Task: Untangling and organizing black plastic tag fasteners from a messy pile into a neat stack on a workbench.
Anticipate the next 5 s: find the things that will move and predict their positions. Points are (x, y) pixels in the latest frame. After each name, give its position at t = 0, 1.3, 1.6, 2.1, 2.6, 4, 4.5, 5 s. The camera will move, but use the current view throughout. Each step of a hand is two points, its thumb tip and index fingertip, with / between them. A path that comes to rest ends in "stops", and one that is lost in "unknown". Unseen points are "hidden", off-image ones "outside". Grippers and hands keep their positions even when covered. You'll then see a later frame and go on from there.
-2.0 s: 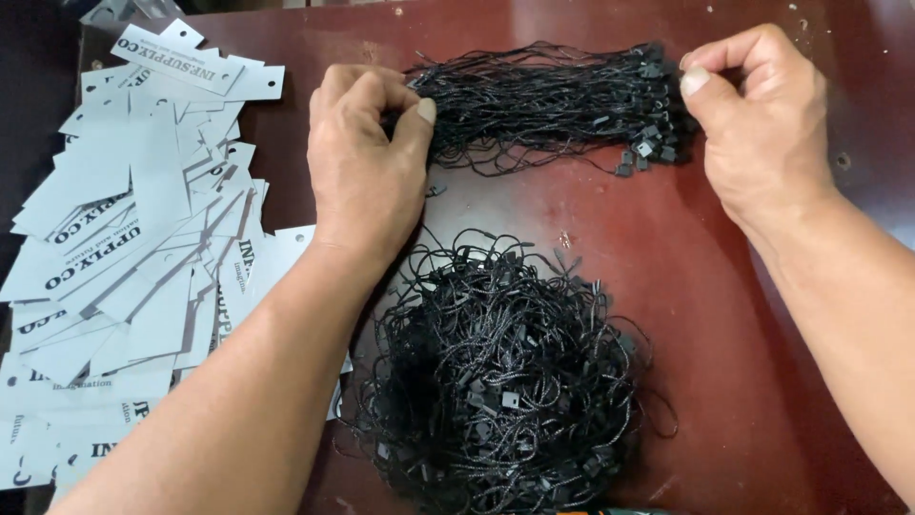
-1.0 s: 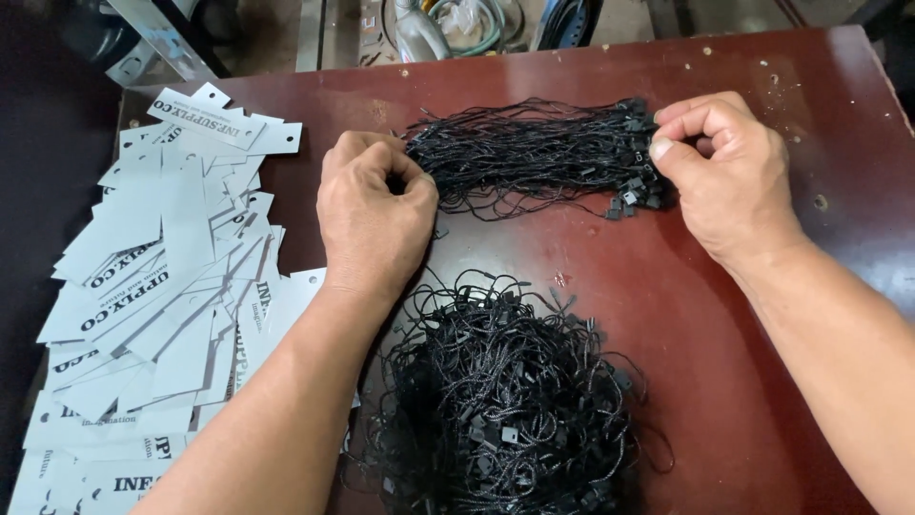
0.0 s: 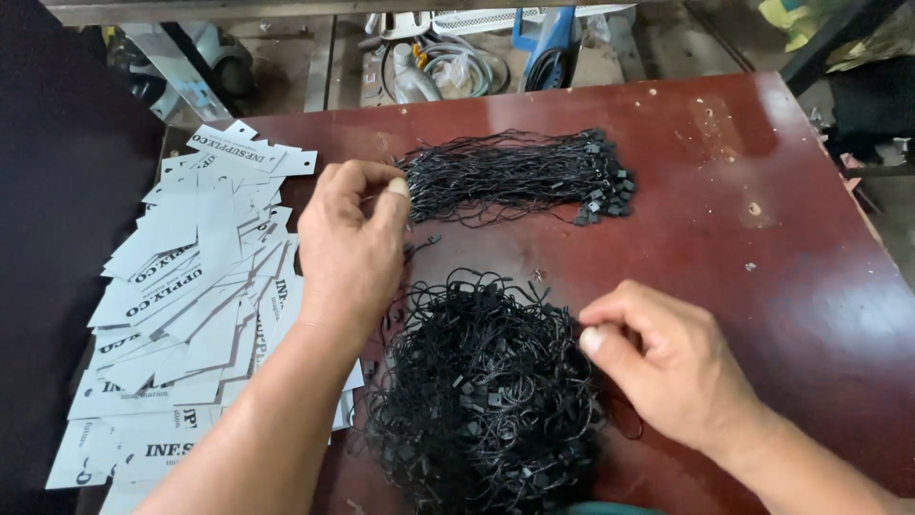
black string tag fastener: hidden (600, 338) (600, 350) (585, 357) (584, 355) (628, 340) (630, 343) (647, 343)
left hand: (394, 187)/(403, 190) (484, 352)/(477, 344) stops
right hand: (591, 336)/(588, 328) (628, 334)/(609, 322) (622, 352)/(610, 353) (606, 357)/(603, 357) (601, 356)/(598, 351) (661, 326)/(644, 315) (656, 325)/(635, 309) (687, 320)/(677, 307)

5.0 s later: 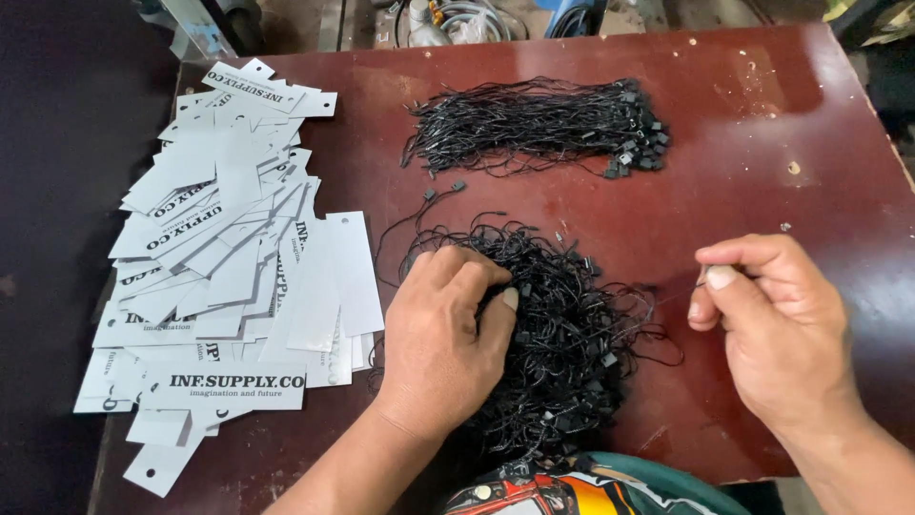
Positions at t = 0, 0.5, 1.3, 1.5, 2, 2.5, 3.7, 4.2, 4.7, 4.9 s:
black string tag fastener: (672, 295) (653, 301) (639, 248) (649, 225) (568, 165) (557, 129) (545, 121) (546, 116) stops
left hand: (507, 290)/(502, 285) (542, 288)/(525, 230) (566, 267)/(563, 295) (496, 274)/(496, 287) (453, 167)/(429, 200) (430, 126)/(426, 140) stops
right hand: (716, 272)/(707, 258) (705, 267)/(685, 236) (710, 217)/(735, 193) (789, 163)/(811, 133) (688, 148)/(706, 144) (677, 114)/(684, 117) (663, 111)/(661, 116) (660, 104)/(657, 109) (655, 102)/(652, 109) (663, 105)/(652, 112)

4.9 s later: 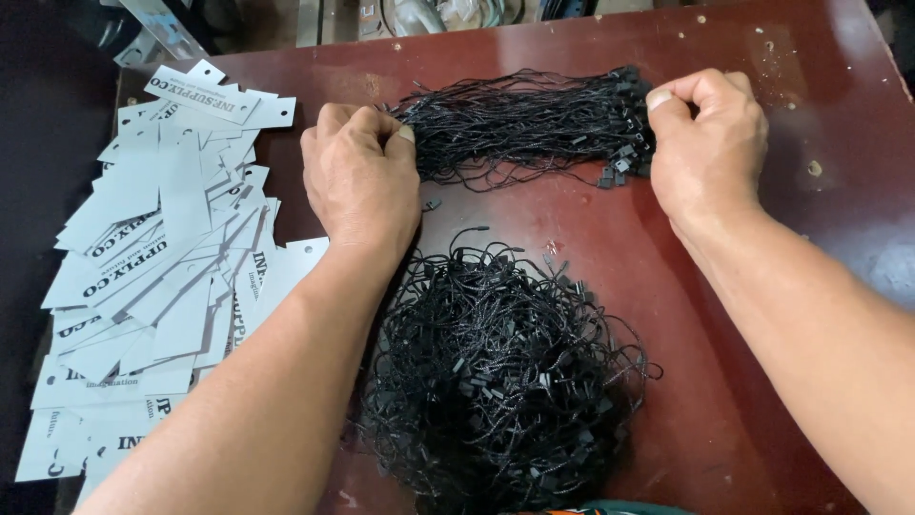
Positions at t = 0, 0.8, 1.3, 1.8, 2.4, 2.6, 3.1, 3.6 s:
black string tag fastener: hidden (589, 359) (609, 343) (627, 338) (634, 329) (643, 330) (698, 337) (609, 350)
left hand: (399, 132)/(403, 148) (516, 347)/(489, 341) (500, 337)/(485, 333) (502, 334)/(486, 333) (502, 335)/(486, 334) (501, 335)/(485, 334) (504, 342)/(487, 334) (619, 394)/(604, 294)
right hand: (666, 101)/(653, 110) (596, 359)/(607, 366) (628, 341)/(635, 343) (646, 342)/(649, 337) (657, 321)/(635, 309) (644, 338)/(660, 331) (771, 314)/(746, 303) (619, 337)/(613, 310)

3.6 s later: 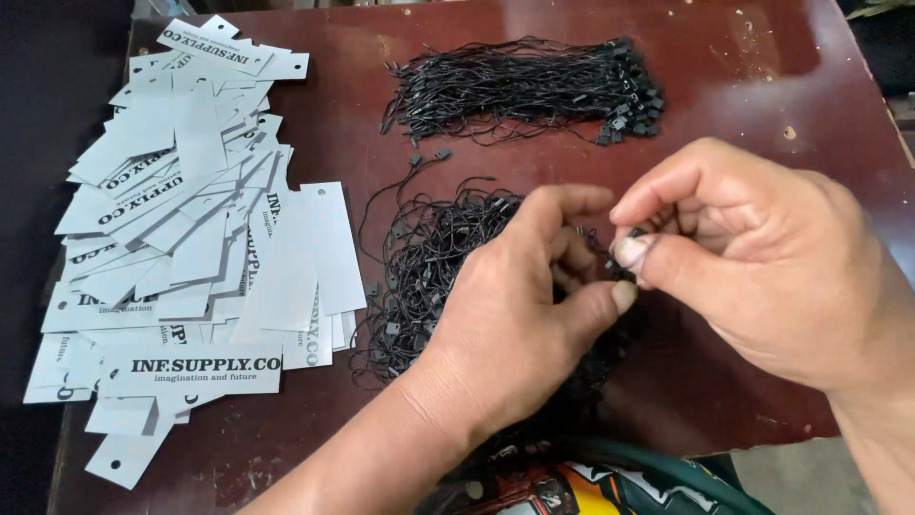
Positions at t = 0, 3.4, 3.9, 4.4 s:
black string tag fastener: (618, 260) (736, 193) (692, 227) (655, 256)
left hand: (628, 294)/(613, 209) (676, 305)/(677, 314) (518, 284)/(516, 286) (658, 306)/(605, 193)
right hand: (626, 250)/(621, 224) (805, 116)/(812, 85) unknown

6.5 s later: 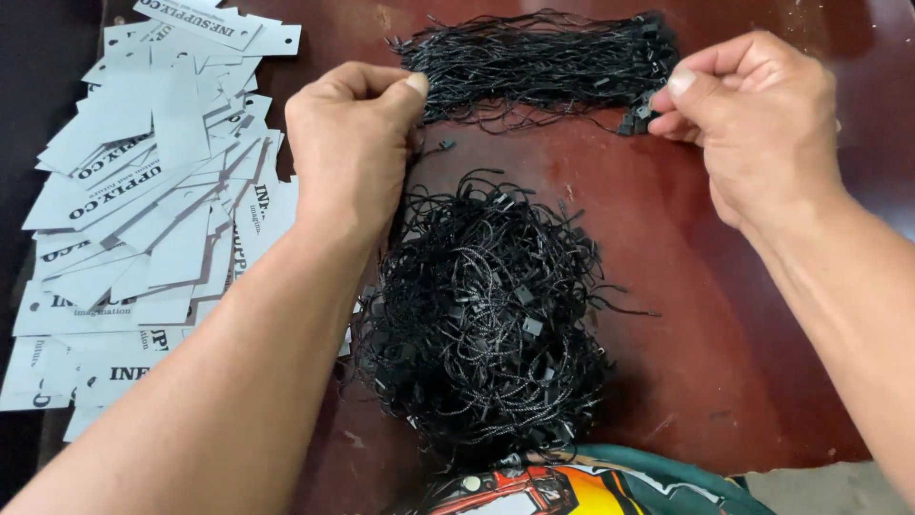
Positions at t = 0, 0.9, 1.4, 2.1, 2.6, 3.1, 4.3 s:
small bunch of black tag fasteners: hidden hidden hidden (572, 278) (663, 263) (655, 259) (727, 261)
left hand: (422, 77)/(424, 91) (391, 47)/(393, 52) (405, 38)/(409, 20) (476, 232)/(473, 218) (616, 311)/(608, 288) (466, 274)/(485, 256) (634, 319)/(611, 342)
right hand: (673, 75)/(680, 72) (698, 40)/(758, 54) (740, 18)/(760, 23) (589, 277)/(597, 281) (705, 224)/(670, 220) (733, 219)/(717, 219) (805, 231)/(828, 211)

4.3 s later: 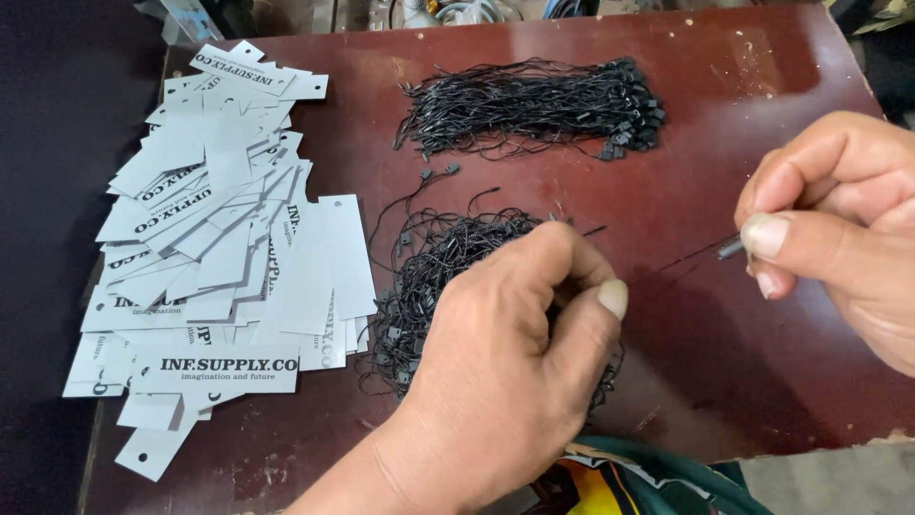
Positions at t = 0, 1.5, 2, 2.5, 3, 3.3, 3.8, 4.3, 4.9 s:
tangled pile of black tag fasteners: (450, 293) (554, 361) (542, 355) (546, 364) (522, 354) stops
black string tag fastener: hidden hidden hidden (571, 265) (519, 236) (544, 178) (624, 217) (519, 185) (533, 131)
left hand: (605, 288)/(589, 309) (560, 303)/(551, 309) (502, 261)/(493, 277) (505, 309)/(497, 320) (441, 250)/(439, 268) (419, 189)/(421, 211) (595, 184)/(573, 201) (403, 178)/(404, 194) (422, 127)/(425, 131)
right hand: (753, 229)/(769, 212) (639, 284)/(633, 288) (613, 264)/(612, 272) (584, 277)/(584, 284) (583, 215)/(584, 208) (668, 167)/(675, 169) (617, 250)/(599, 226) (649, 196)/(627, 182) (646, 118)/(654, 112)

